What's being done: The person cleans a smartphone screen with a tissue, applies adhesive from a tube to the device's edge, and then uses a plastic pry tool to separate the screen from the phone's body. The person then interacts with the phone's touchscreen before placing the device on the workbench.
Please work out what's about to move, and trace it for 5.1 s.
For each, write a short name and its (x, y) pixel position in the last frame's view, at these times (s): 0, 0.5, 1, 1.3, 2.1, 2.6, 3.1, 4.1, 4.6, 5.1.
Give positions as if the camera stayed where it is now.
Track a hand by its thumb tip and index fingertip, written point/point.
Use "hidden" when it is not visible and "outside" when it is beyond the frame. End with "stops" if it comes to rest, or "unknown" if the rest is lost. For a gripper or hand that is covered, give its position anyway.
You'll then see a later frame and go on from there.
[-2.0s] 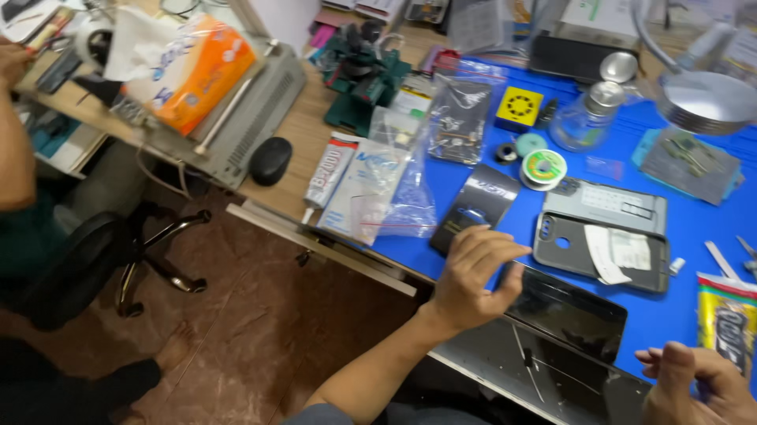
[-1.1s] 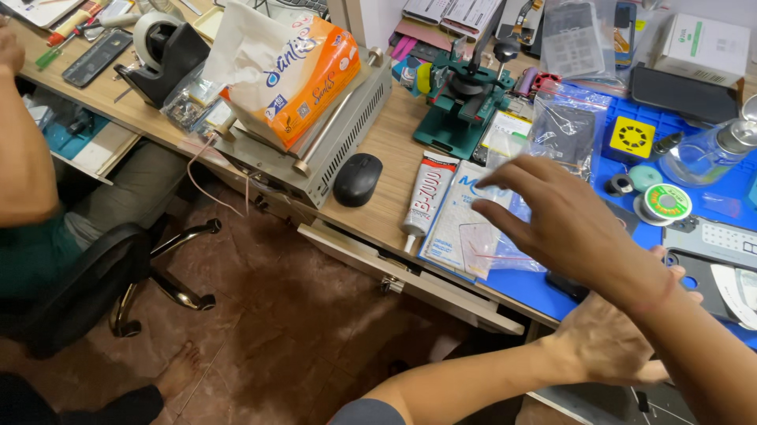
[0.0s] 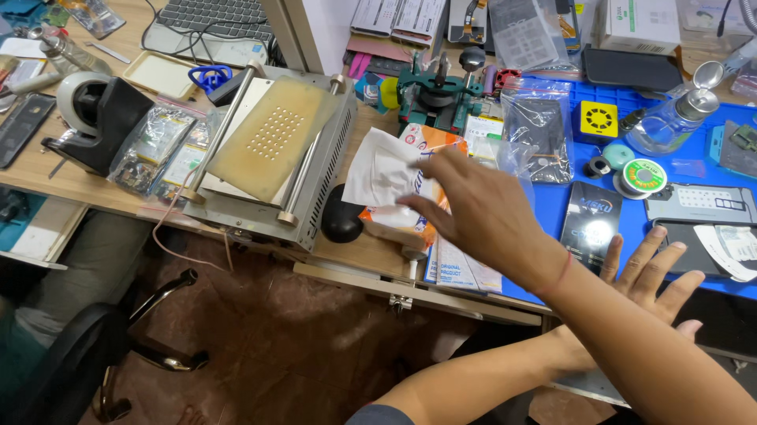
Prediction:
white tissue sheet: (381, 171) (424, 92) (577, 218) (575, 234) (618, 231) (679, 141) hidden hidden (693, 270) (601, 314)
black smartphone: (724, 325) (724, 325) (724, 325) (724, 325) (724, 325) (724, 325) (724, 325) (724, 325) (724, 325) (699, 309)
left hand: (697, 329)/(701, 281) (686, 331)/(691, 302) (619, 251)/(636, 238) (611, 251)/(639, 238) (726, 263)/(722, 244) (740, 235)/(722, 203) (694, 122)/(694, 56) (698, 165)/(711, 126) (751, 285)/outside (687, 321)/(715, 306)
right hand: (403, 207)/(420, 177) (500, 106)/(497, 81) (679, 258)/(686, 248) (693, 279)/(698, 244) (733, 249)/(753, 244) outside outside (712, 104)/(706, 108) outside (727, 344)/(706, 331)

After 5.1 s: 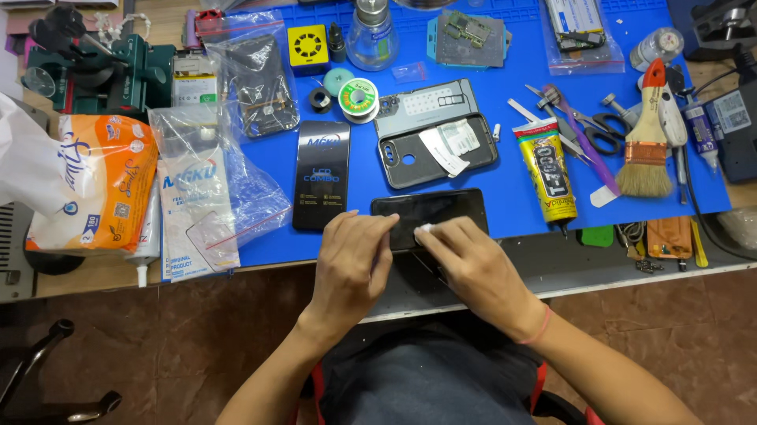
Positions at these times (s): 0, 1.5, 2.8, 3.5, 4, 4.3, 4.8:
white tissue sheet: (423, 231) (419, 190) (368, 196) (462, 211) (486, 220) (475, 204) (479, 233)
black smartphone: (429, 217) (412, 220) (399, 230) (427, 228) (424, 227) (426, 221) (427, 218)
left hand: (387, 242)/(399, 222) (355, 240)/(365, 224) (405, 256)/(397, 235) (417, 261)/(400, 232) (423, 260)/(408, 224) (431, 255)/(416, 221) (432, 254)/(418, 221)
right hand: (436, 247)/(419, 241) (434, 202)/(421, 197) (374, 198)/(370, 200) (468, 219)/(464, 217) (492, 230)/(485, 228) (484, 214)/(472, 211) (492, 248)/(477, 243)

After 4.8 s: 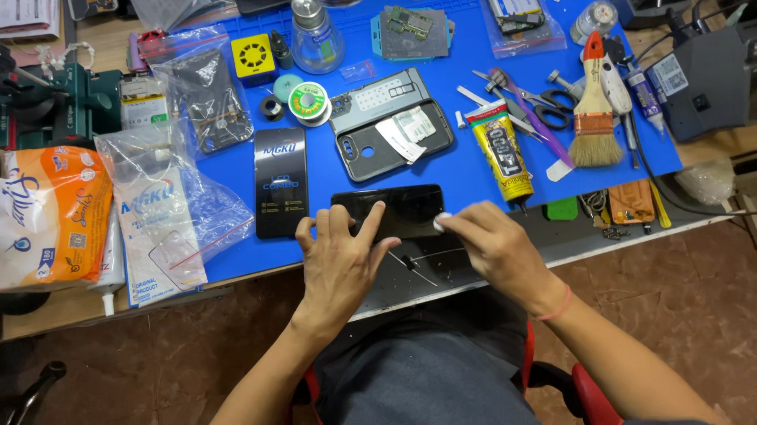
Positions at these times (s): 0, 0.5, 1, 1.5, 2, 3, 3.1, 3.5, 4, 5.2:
white tissue sheet: (441, 221) (442, 228) (412, 234) (353, 244) (353, 245) (382, 210) (357, 207) hidden hidden (652, 162)
yellow adhesive tube: (500, 151) (500, 151) (500, 151) (500, 151) (500, 151) (500, 151) (500, 151) (500, 151) (498, 160) (509, 122)
small white tube cap: (460, 119) (460, 119) (460, 119) (460, 119) (460, 119) (460, 119) (460, 119) (460, 119) (460, 119) (581, 145)
left hand: (398, 247)/(380, 216) (388, 238)/(379, 215) (372, 235)/(339, 172) (354, 235)/(330, 167) (359, 215)/(350, 217) (323, 234)/(327, 217) (327, 232)/(330, 214) (358, 213)/(368, 194) (523, 254)/(537, 256) (513, 149)/(537, 102)
right hand: (455, 234)/(440, 231) (458, 243)/(441, 239) (423, 252)/(407, 246) (363, 258)/(352, 254) (362, 255)/(356, 254) (400, 215)/(383, 217) (373, 215)/(359, 218) (358, 298)/(367, 307) (470, 123)/(468, 110) (592, 163)/(621, 157)

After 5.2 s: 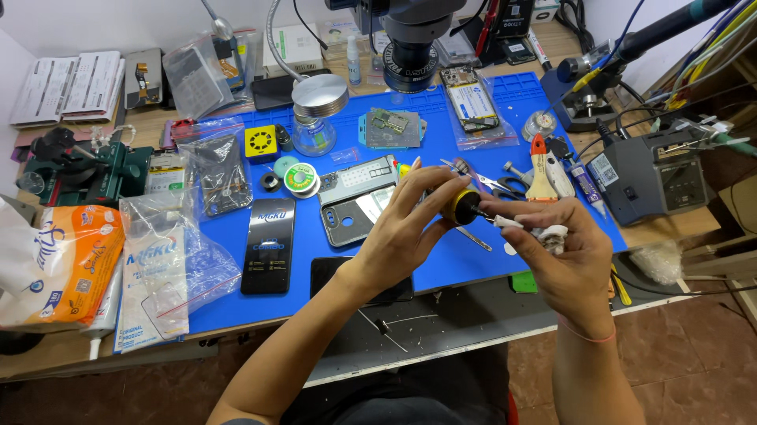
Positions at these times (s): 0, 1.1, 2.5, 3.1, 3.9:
white tissue sheet: (551, 237) (538, 235) (542, 241) (544, 246) (538, 247)
yellow adhesive tube: (455, 201) (438, 202) stops
small white tube cap: (505, 222) (491, 224) (493, 228) (496, 223) (490, 224)
left hand: (458, 222)/(465, 188) (446, 221)/(450, 190) stops
right hand: (508, 236)/(529, 233) (496, 237)/(511, 232) (496, 244)/(512, 237) (505, 235)/(500, 219) (499, 233)/(496, 220)

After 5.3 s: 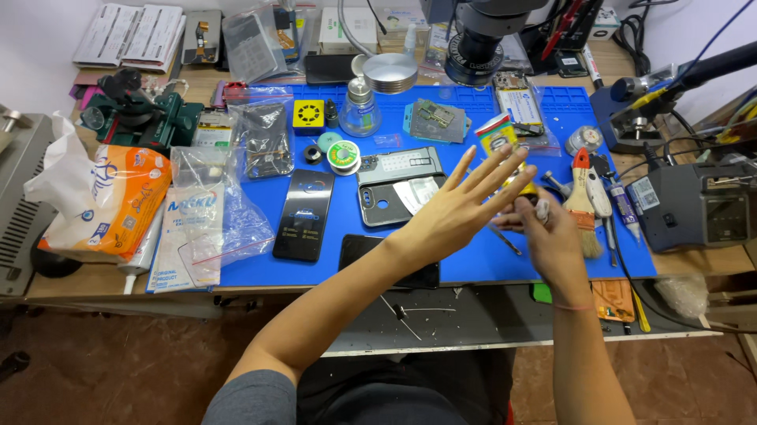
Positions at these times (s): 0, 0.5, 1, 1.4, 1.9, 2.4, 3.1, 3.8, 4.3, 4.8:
white tissue sheet: (542, 210) (480, 189) (433, 215) (397, 235) (354, 259) (333, 245) (328, 251) (328, 275) (359, 212) (383, 239)
left hand: (482, 209)/(534, 174) (330, 266)/(331, 253) (278, 275)/(275, 299) (280, 272)/(289, 280) (302, 268)/(302, 259) (401, 340)/(402, 305) (412, 342)/(399, 288) (411, 338)/(399, 296) (405, 313)/(396, 281) (401, 303)/(391, 272)
right hand: (523, 203)/(525, 186) (490, 194)/(467, 190) (368, 86)/(356, 75) (365, 89)/(357, 94) (378, 270)/(358, 268) (351, 255)/(335, 253) (339, 271)/(332, 268) (338, 291)/(334, 289) (370, 215)/(358, 216) (399, 249)/(383, 242)

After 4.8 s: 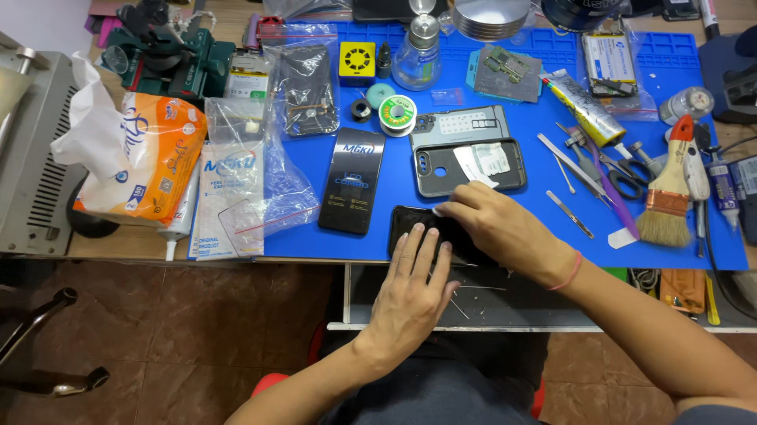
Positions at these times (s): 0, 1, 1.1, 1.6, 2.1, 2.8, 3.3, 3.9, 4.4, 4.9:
white tissue sheet: (439, 211) (494, 221) (491, 267) (504, 284) (524, 258) (445, 278) (437, 267) (444, 203) (446, 199) (530, 182)
black smartphone: (447, 235) (444, 235) (445, 233) (438, 234) (455, 225) (430, 231) (410, 200) (381, 173) (378, 177) (408, 184)
left hand: (457, 284)/(450, 251) (446, 256)/(445, 235) (447, 252)/(446, 232) (440, 261)/(419, 210) (478, 249)/(472, 228) (430, 234)/(435, 206) (408, 195)/(409, 171) (422, 189)/(387, 150) (414, 191)/(375, 155) (403, 187)/(414, 162)
right hand: (456, 224)/(439, 215) (504, 238)/(492, 230) (504, 286)/(488, 277) (514, 296)/(504, 290) (527, 275)/(525, 261) (467, 286)/(447, 281) (450, 292)/(432, 285) (461, 217)/(443, 209) (463, 213)/(446, 205) (540, 199)/(533, 185)

